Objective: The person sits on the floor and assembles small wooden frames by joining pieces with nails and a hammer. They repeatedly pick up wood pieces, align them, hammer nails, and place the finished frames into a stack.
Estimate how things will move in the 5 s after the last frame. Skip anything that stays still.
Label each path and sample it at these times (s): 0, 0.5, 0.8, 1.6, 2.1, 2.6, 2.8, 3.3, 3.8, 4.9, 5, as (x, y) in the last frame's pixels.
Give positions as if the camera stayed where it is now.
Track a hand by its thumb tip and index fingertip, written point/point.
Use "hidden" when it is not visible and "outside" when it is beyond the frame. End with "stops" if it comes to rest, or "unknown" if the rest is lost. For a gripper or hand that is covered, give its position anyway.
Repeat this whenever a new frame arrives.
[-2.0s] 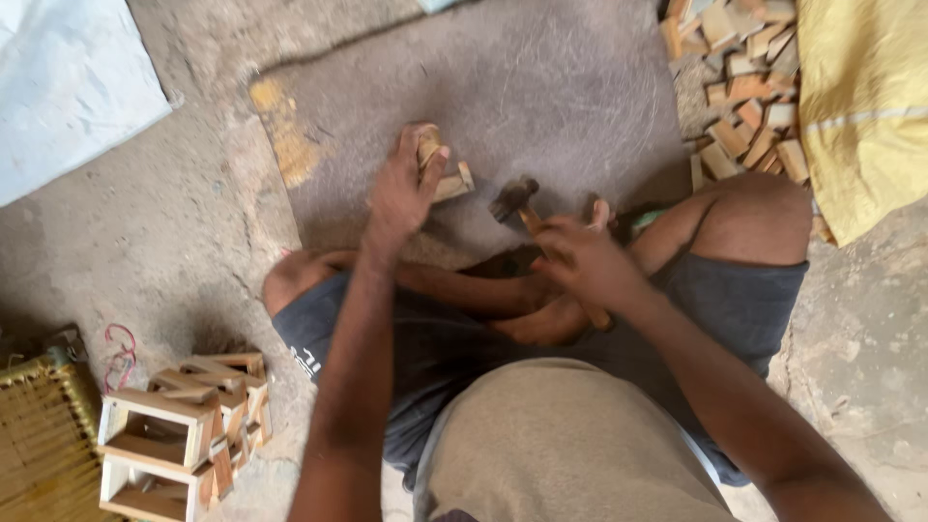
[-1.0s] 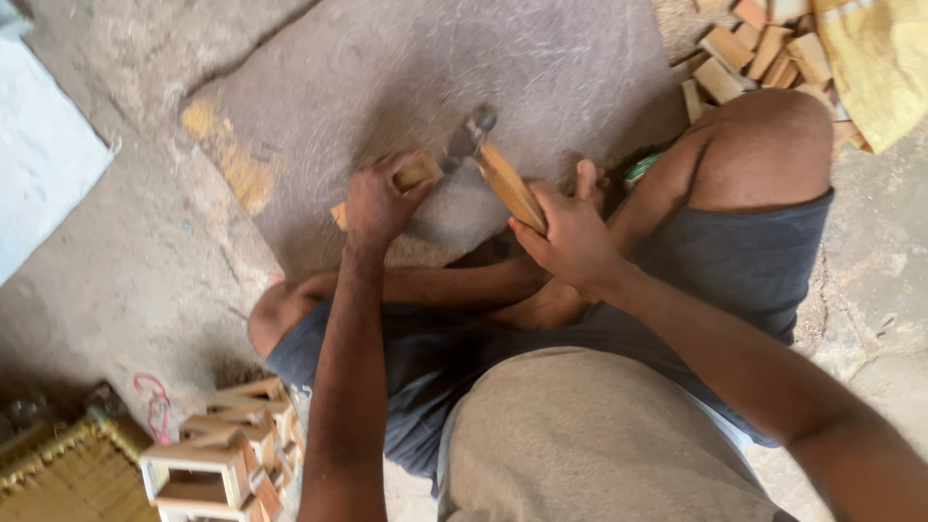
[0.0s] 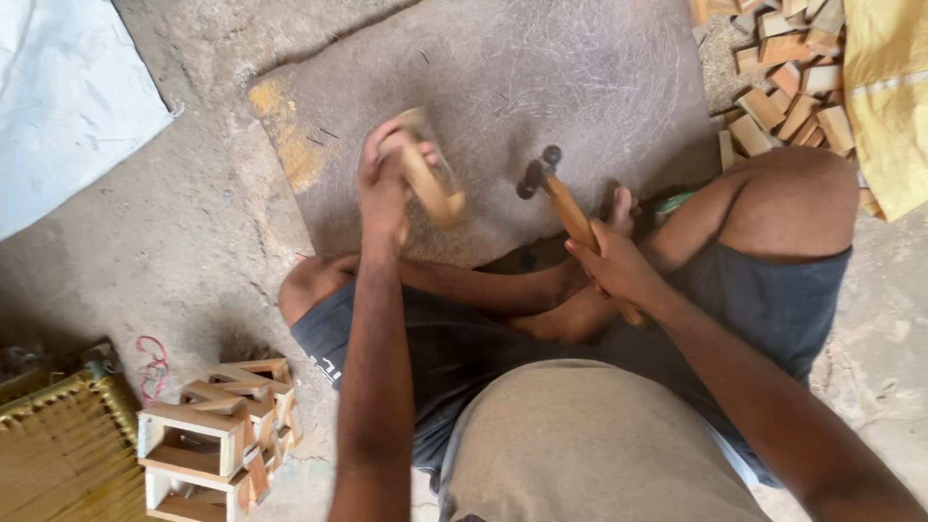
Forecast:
wooden-handled hammer: (574, 222) (565, 188) (554, 190) (548, 162) (567, 172) (555, 240) (562, 251) (528, 254) (576, 244) stops
small rectangular wooden frame: (429, 168) (437, 174) (438, 173) (446, 173) (441, 177) (495, 191) (462, 198) outside (191, 494) stops
left hand: (397, 145)/(399, 118) (486, 184)/(476, 152) (483, 177)/(475, 150) (487, 175)/(474, 150) (485, 183)/(473, 118) (448, 170)/(431, 149) (435, 217)/(411, 209) outside (197, 386)/(181, 378) (447, 176)/(443, 159) (447, 170)/(443, 155)
right hand: (567, 238)/(582, 243) (548, 213)/(568, 222) (543, 215)/(551, 218) (550, 202)/(555, 183) (568, 217)/(580, 195) (532, 214)/(538, 207) (508, 253)/(514, 216) (509, 256)/(498, 228) (498, 295)/(496, 281) outside outside

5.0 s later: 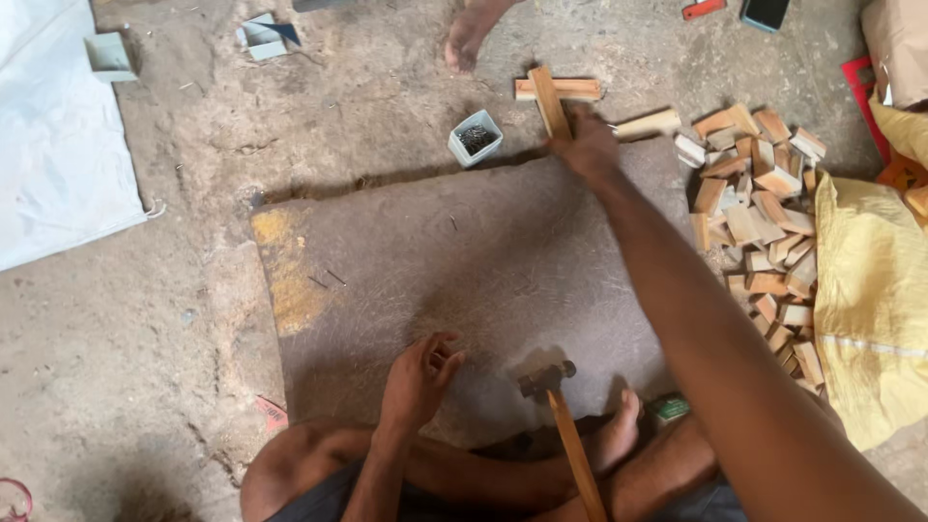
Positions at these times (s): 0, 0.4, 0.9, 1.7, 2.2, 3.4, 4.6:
long wooden strip: (550, 106) (547, 235) (389, 377) (397, 329) (408, 331) (412, 366) (374, 389)
short wooden block: hidden hidden hidden hidden (778, 285) (518, 388) (482, 407)
left hand: (461, 354)/(454, 333) (460, 341)/(438, 308) (361, 360)/(399, 349) (391, 293)/(402, 285) (404, 296)/(411, 296) (370, 325)/(427, 318) (401, 379)/(372, 360)
right hand: (553, 132)/(569, 113) (571, 268)/(592, 248) (578, 373)/(586, 332) (773, 310)/(770, 306) (762, 290)/(784, 290) (514, 395)/(510, 405) (478, 423)/(475, 390)

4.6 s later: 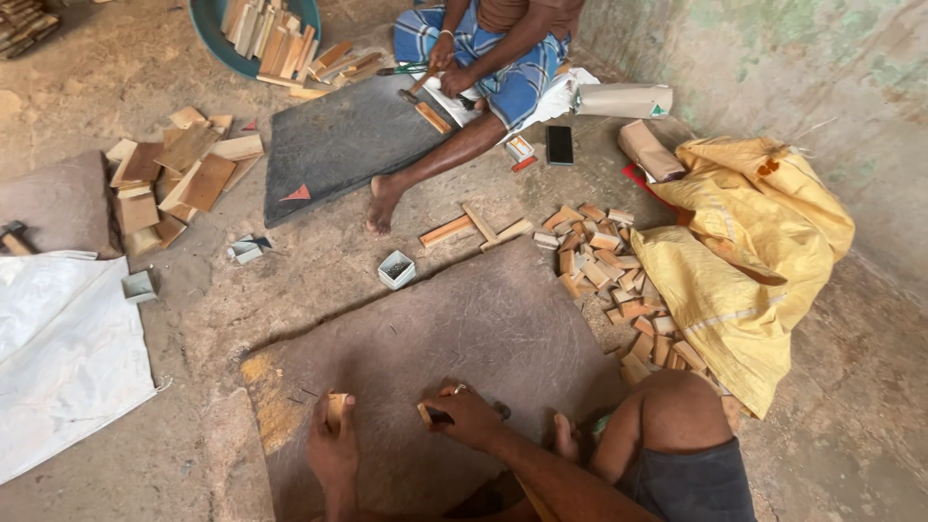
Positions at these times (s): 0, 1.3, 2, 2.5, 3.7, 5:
wooden-handled hammer: (528, 486) (528, 486) (466, 388) (480, 371) (540, 448) (499, 449)
long wooden strip: (336, 415) (377, 388) (369, 394) (366, 401) (421, 375) (382, 409)
short wooden block: (432, 415) (418, 373) hidden hidden (381, 369) (328, 403)
left hand: (353, 397)/(331, 390) (414, 382)/(402, 360) (416, 389)/(402, 366) (407, 390)/(391, 368) (370, 351)/(363, 353) (372, 441)/(380, 419)
right hand: (430, 429)/(424, 402) (421, 389)/(414, 360) (478, 411)/(485, 390) (494, 413)/(502, 403) (651, 282)/(663, 275) (473, 466)/(469, 416)

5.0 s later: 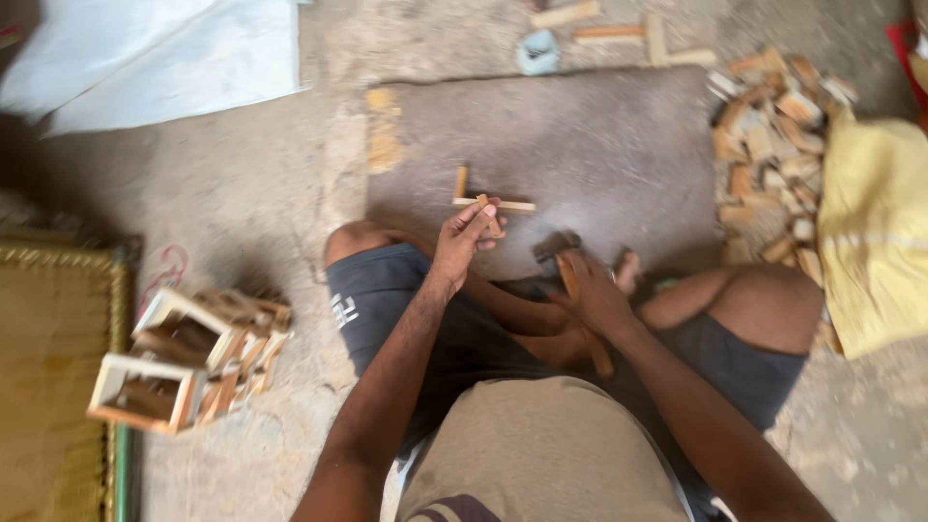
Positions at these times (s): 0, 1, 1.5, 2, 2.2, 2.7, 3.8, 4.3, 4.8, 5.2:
wooden-handled hammer: (577, 294) outside outside (661, 236) (593, 276) (583, 284) (591, 280) (582, 296) stops
long wooden strip: (496, 204) (496, 204) (496, 204) (496, 204) (496, 204) (496, 204) (496, 204) (449, 162) (455, 153) (474, 155)
short wooden block: (461, 181) (461, 181) (461, 181) (461, 181) (461, 181) (461, 181) (461, 181) (478, 198) (484, 188) hidden
short wooden block: (490, 218) (558, 337) (534, 344) (491, 289) (475, 273) (482, 274) hidden (580, 202) (565, 204) (530, 189)
left hand: (493, 214)/(501, 208) (577, 350)/(581, 313) (554, 356)/(549, 340) (497, 271)/(506, 274) (481, 262)/(491, 258) (485, 261)/(493, 263) (534, 249)/(526, 220) (450, 155)/(454, 140) (445, 127)/(450, 122) (500, 163)/(494, 138)
right hand: (553, 288)/(569, 248) outside outside (649, 195)/(705, 129) (573, 250)/(596, 214) (557, 269)/(577, 238) (593, 236)/(594, 224) (585, 202)/(582, 198) (560, 204)/(563, 200) (518, 202)/(521, 176)

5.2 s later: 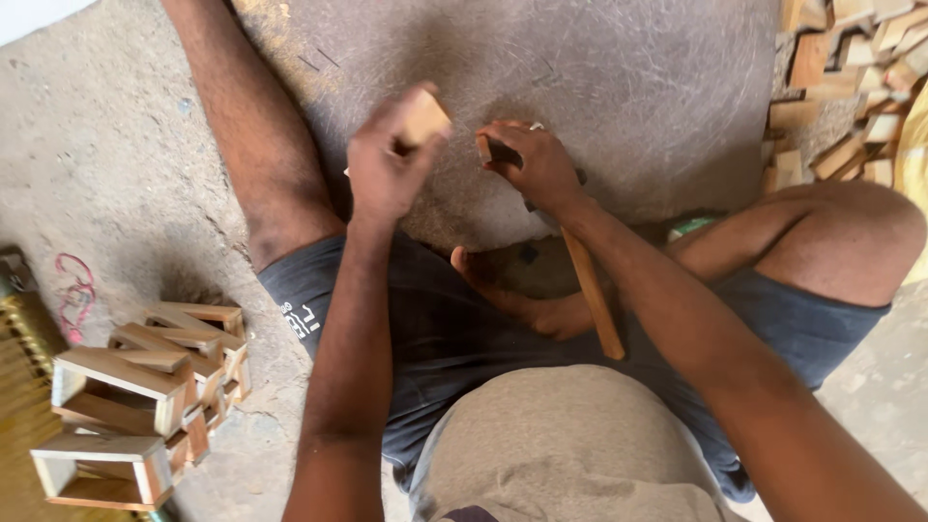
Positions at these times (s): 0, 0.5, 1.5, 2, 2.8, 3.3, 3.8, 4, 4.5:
wooden-handled hammer: (586, 273) (586, 273) (570, 204) (565, 182) (573, 219) stops
long wooden strip: (402, 133) (440, 157) (441, 157) (435, 151) (440, 136) (424, 124) (448, 163) stops
short wooden block: hidden hidden hidden hidden (390, 151) (369, 134) (396, 168) stops
short wooden block: (496, 151) (493, 149) hidden hidden (497, 140) (484, 128) stops
long wooden strip: hidden hidden hidden hidden outside outside outside (686, 32) (668, 24)
left hand: (446, 130)/(428, 88) (482, 167)/(477, 126) (483, 160)/(476, 125) (490, 164)/(473, 113) (411, 181)/(412, 151) (409, 153)/(393, 116) (131, 35)/(105, 31) outside outside
right hand: (482, 165)/(480, 127) (482, 162)/(477, 126) (569, 242)/(579, 226) (562, 215)/(569, 176) outside outside (758, 45)/(731, 26) (720, 52)/(689, 59) (667, 74)/(650, 76)

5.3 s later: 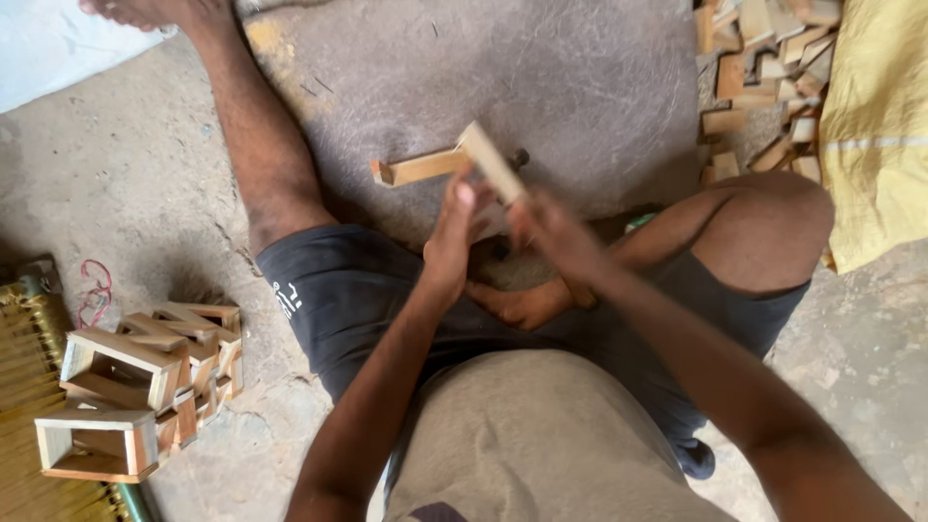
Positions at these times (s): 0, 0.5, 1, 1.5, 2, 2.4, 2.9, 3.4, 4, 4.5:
wooden-handled hammer: (551, 239) (551, 239) (538, 206) (521, 166) (542, 134) (585, 152) (571, 153) (556, 143) (559, 212) (549, 207)
long wooden strip: (493, 164) (418, 146) (426, 150) (421, 156) (429, 157) (421, 148) (426, 142) (426, 149) (426, 155) (406, 151)
left hand: (465, 198)/(475, 178) (467, 158)/(453, 124) (473, 159)/(464, 125) (470, 161)/(463, 134) (473, 167)/(465, 104) (381, 153)/(368, 135) (470, 147)/(458, 116) (467, 152)/(459, 120) (460, 159)/(451, 87) (458, 149)/(463, 132)
right hand: (514, 210)/(510, 201) (542, 183)/(549, 165) (524, 222)/(539, 207) (531, 197)/(538, 159) (544, 178)/(558, 168) (567, 174)/(574, 183) (545, 176)/(549, 184) (546, 181)/(554, 171) (530, 200)/(532, 167) (533, 212)/(551, 192)

